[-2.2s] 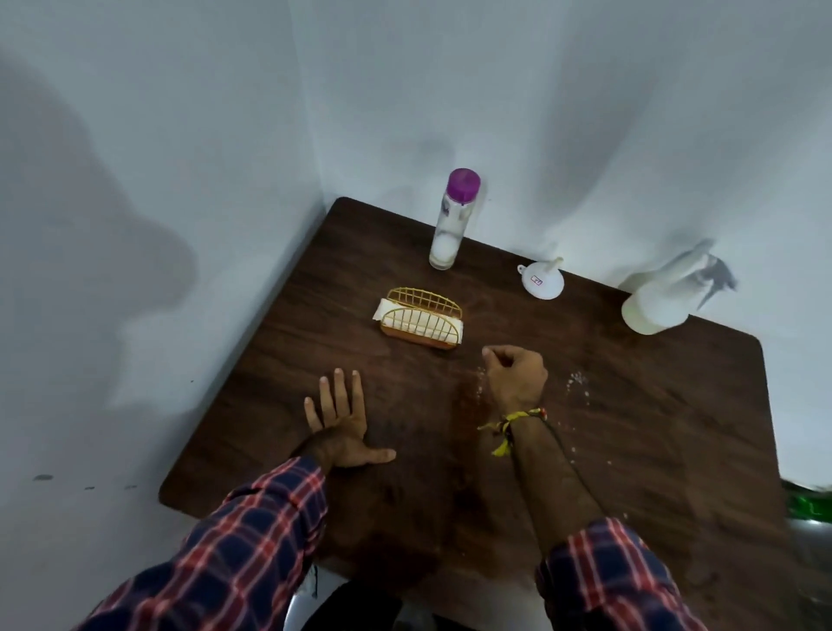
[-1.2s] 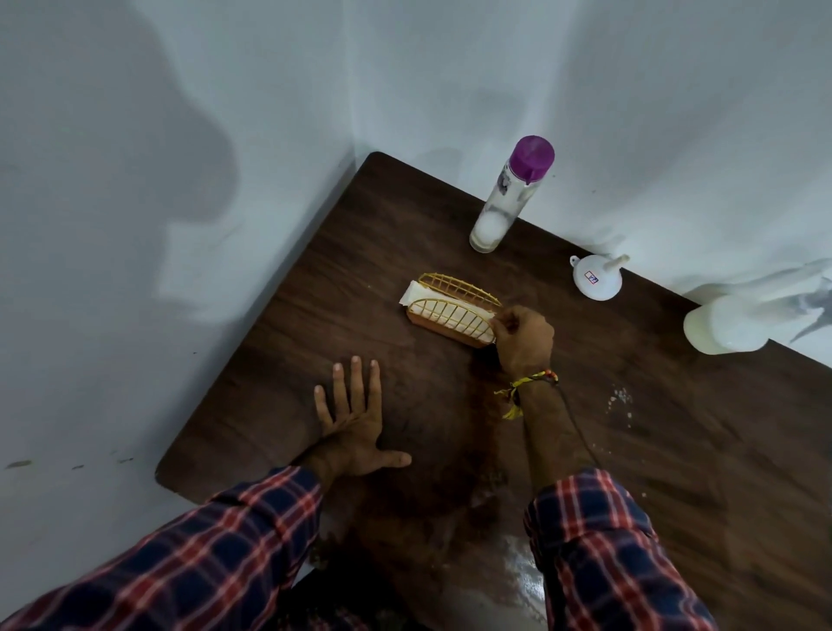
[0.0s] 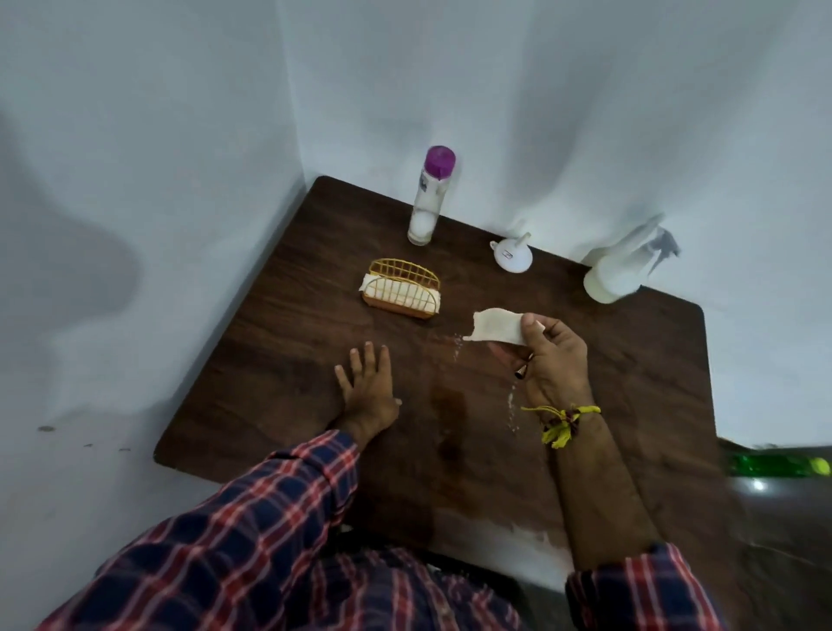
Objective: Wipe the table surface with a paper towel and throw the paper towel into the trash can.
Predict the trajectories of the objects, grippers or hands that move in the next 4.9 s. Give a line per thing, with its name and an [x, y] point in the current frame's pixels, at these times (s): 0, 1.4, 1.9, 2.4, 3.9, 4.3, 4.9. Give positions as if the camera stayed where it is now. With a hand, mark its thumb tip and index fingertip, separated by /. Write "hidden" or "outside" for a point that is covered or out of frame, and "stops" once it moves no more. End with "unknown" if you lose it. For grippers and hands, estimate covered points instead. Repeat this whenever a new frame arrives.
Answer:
white folded paper towel: [502, 327] [465, 340] [478, 377] [500, 412] [530, 417] [563, 399] [547, 351]
left hand: [401, 404]/[383, 347] [436, 399]/[394, 343] [409, 372]/[395, 347] [414, 374]/[397, 348] [461, 380]/[455, 358] [465, 359]/[459, 345] [460, 364]/[457, 344]
right hand: [524, 317]/[521, 322] [438, 357]/[448, 336] [451, 388]/[469, 367] [461, 419]/[488, 398] [495, 423]/[515, 402] [529, 392]/[552, 385] [527, 362]/[542, 346]

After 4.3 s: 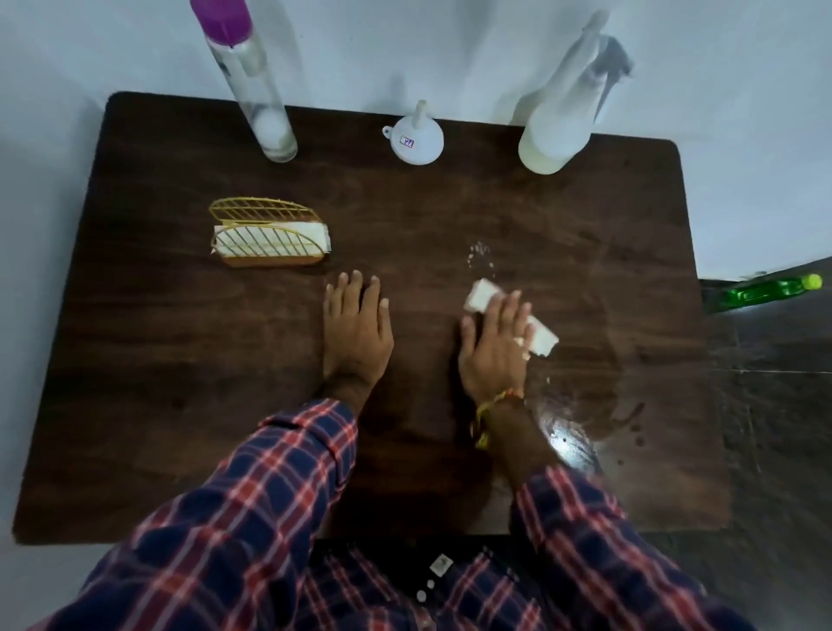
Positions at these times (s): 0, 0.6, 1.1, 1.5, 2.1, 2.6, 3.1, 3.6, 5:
white folded paper towel: [512, 317] [480, 269] [498, 274] [482, 337] [447, 390] [486, 374] [518, 330] [519, 305] [388, 397]
left hand: [378, 303]/[371, 286] [373, 313]/[368, 285] [376, 313]/[369, 284] [377, 312]/[371, 281] [411, 428]/[409, 395] [442, 402]/[428, 371] [446, 313]/[437, 288] [446, 317]/[437, 290] [318, 448]/[318, 411]
right hand: [468, 322]/[499, 301] [462, 282]/[480, 255] [474, 294]/[500, 267] [464, 380]/[488, 343] [430, 479]/[442, 427] [476, 458]/[494, 412] [513, 365]/[532, 332] [524, 331]/[534, 298] [415, 482]/[432, 466]

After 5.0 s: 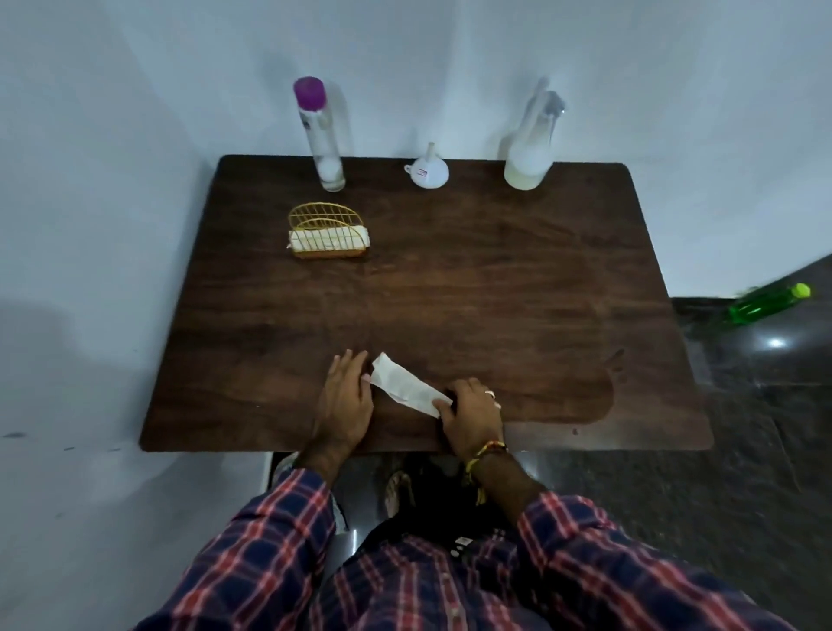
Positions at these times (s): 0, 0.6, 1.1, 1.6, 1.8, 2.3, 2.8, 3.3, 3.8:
white folded paper towel: [413, 389] [460, 363] [593, 341] [658, 339] [641, 324] [611, 319] [586, 314] [586, 314] hidden
left hand: [364, 374]/[363, 350] [382, 378]/[377, 351] [538, 337]/[536, 314] [659, 263]/[637, 246] [662, 261]/[632, 244] [654, 258]/[627, 239] [657, 257]/[631, 239] [661, 257]/[634, 241] [473, 303]/[462, 285]
right hand: [438, 405]/[451, 397] [475, 375]/[475, 366] [667, 327]/[665, 318] [761, 297]/[760, 290] [723, 280]/[718, 277] unknown

